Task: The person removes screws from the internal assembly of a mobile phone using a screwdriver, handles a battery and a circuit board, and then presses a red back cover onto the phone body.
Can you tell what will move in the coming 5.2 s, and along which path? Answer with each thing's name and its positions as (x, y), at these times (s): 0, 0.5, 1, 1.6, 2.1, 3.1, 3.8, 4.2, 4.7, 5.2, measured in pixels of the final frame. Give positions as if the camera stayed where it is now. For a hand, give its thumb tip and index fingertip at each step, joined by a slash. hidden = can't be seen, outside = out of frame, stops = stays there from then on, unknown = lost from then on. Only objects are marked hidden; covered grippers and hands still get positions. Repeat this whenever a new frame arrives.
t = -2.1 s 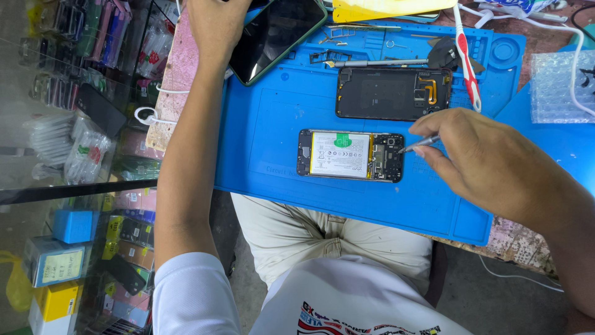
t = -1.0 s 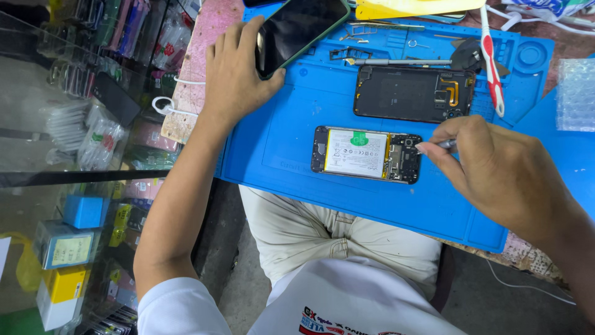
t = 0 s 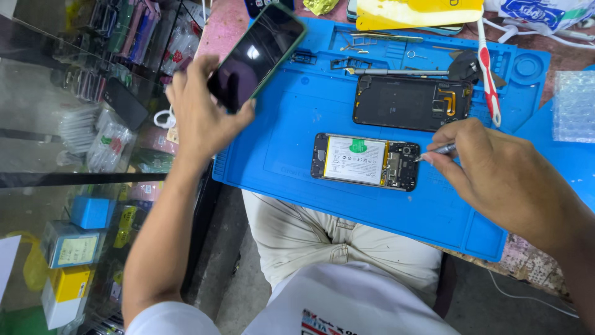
silver precision screwdriver with red cap: (445, 149) (458, 158) (437, 147) (441, 137) (440, 139) (446, 145) (465, 129) (453, 139) (443, 150) (419, 152)
smartphone in green case: (257, 58) (263, 74) (226, 76) (230, 79) (231, 76) (239, 79) stops
left hand: (253, 107)/(219, 62) (272, 116)/(226, 79) (279, 70)/(274, 65) (285, 66)/(277, 65) (290, 63)/(280, 63) (354, 114)/(351, 108) (376, 116)/(389, 119) (374, 115)/(383, 118) (386, 165)/(404, 150) (369, 178)/(394, 153)
right hand: (432, 165)/(456, 147) (405, 146)/(424, 131) (419, 154)/(444, 133) (421, 151)/(448, 120) (422, 151)/(444, 127) (430, 156)/(456, 138) (453, 132)/(494, 122) (437, 141)/(474, 145) (438, 161)/(462, 143) (411, 160)/(431, 149)

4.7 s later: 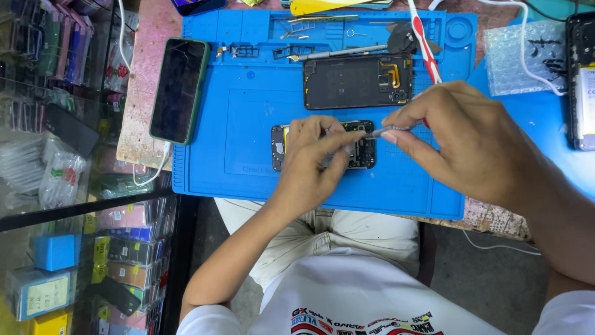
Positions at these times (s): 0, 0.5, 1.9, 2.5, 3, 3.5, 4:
silver precision screwdriver with red cap: (395, 129) (374, 135) (356, 137) (361, 130) (365, 125) (359, 129) (358, 130)
left hand: (346, 152)/(361, 135) (334, 168)/(353, 139) (286, 133)/(292, 102) unknown
right hand: (393, 141)/(412, 120) (368, 144)/(385, 130) (353, 153)/(361, 130) (355, 143)/(361, 120) (355, 143)/(359, 115) (356, 144)/(358, 114) (352, 146)/(362, 122)

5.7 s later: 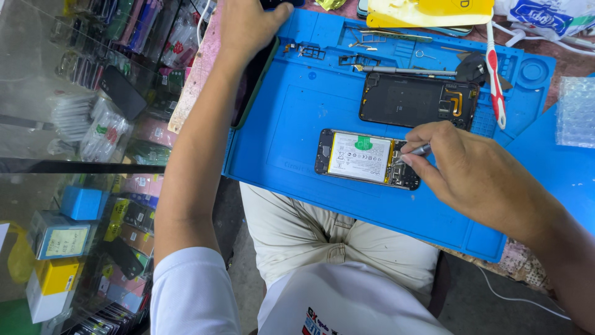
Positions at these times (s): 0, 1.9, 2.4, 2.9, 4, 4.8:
silver precision screwdriver with red cap: (419, 150) (419, 149) (425, 144) (415, 149) (463, 150) (461, 143)
right hand: (407, 164)/(425, 141) (404, 160)/(422, 138) (409, 160)/(428, 132) (401, 161)/(419, 131) (442, 148)/(500, 135) (439, 143)/(496, 133)

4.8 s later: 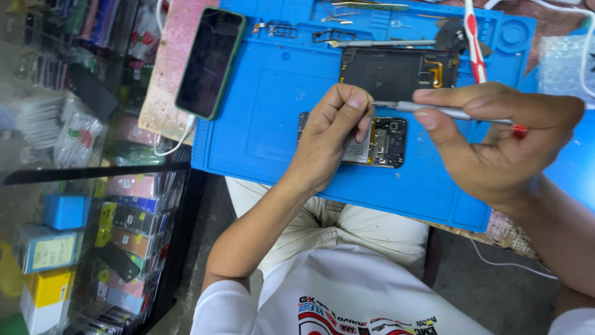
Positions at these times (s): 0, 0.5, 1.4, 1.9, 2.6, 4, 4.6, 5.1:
silver precision screwdriver with red cap: (448, 113) (451, 113) (476, 138) (468, 141) (459, 145) (426, 149) (426, 153) (423, 156)
smartphone in green case: (211, 63) (211, 63) (211, 63) (211, 63) (211, 63) (211, 63) (227, 57) (200, 67)
left hand: (359, 96)/(368, 107) (360, 95)/(367, 107) (355, 114)/(360, 129) (466, 133)/(481, 138) (385, 159)/(387, 150) (348, 151)/(336, 93) (251, 77)/(200, 25) (225, 77)/(158, 38)
right hand: (425, 114)/(484, 98) (427, 120)/(468, 105) (450, 152)/(490, 130) (400, 133)/(412, 111) (441, 155)/(453, 137) (425, 166)/(424, 142) (425, 169)/(424, 149) (420, 169)/(426, 148)

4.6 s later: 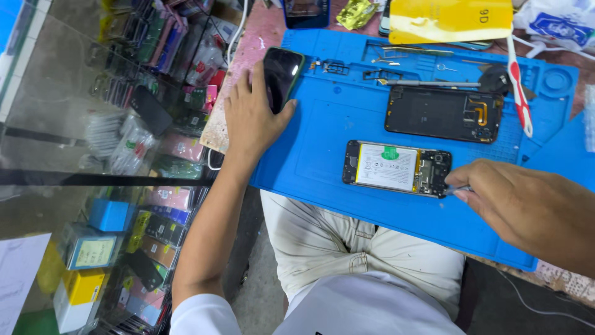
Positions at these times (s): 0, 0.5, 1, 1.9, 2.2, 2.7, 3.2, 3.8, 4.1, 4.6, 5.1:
silver precision screwdriver with red cap: (459, 189) (456, 191) (464, 200) (464, 192) (462, 192) (447, 203) (462, 193) (461, 196) (459, 192) (458, 189) (520, 173)
smartphone in green case: (277, 86) (250, 92) (267, 79) (250, 94) stops
left hand: (295, 104)/(259, 58) (272, 102)/(221, 66) (276, 74)/(269, 60) (322, 65)/(315, 62) (322, 67)/(316, 64) (326, 76)/(320, 70) (368, 114)/(365, 115) (396, 163)/(387, 162) (399, 169)/(391, 166) (393, 167)/(387, 162) (412, 148)/(420, 148)
right hand: (458, 204)/(457, 185) (452, 204)/(459, 184) (455, 210)/(468, 195) (456, 203)/(464, 187) (459, 210)/(464, 190) (446, 217)/(456, 199) (453, 203)/(472, 196) (455, 202)/(473, 196) (449, 202)/(468, 194) (448, 200)/(470, 186) (504, 183)/(552, 172)

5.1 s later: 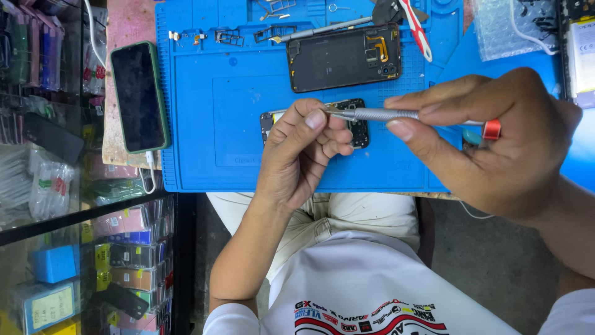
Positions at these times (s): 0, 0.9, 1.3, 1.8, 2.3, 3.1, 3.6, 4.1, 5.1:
silver precision screwdriver with red cap: (409, 115) (396, 128) (390, 133) (371, 138) (403, 128) (415, 115) (416, 127) (413, 122) (383, 138)
left hand: (313, 115)/(321, 113) (357, 147)/(362, 135) (352, 160)/(367, 135) (348, 159)/(360, 132) (346, 154)/(346, 135) (337, 127)/(347, 131) (332, 127)/(344, 139) (332, 127)/(342, 134) (315, 135)/(314, 105)
right hand: (399, 130)/(435, 107) (410, 145)/(426, 126) (393, 145)/(408, 136) (384, 155)/(400, 142) (397, 138)/(407, 116) (417, 115)/(440, 100) (418, 136)/(434, 120) (405, 131)/(417, 131) (382, 152)/(393, 135)

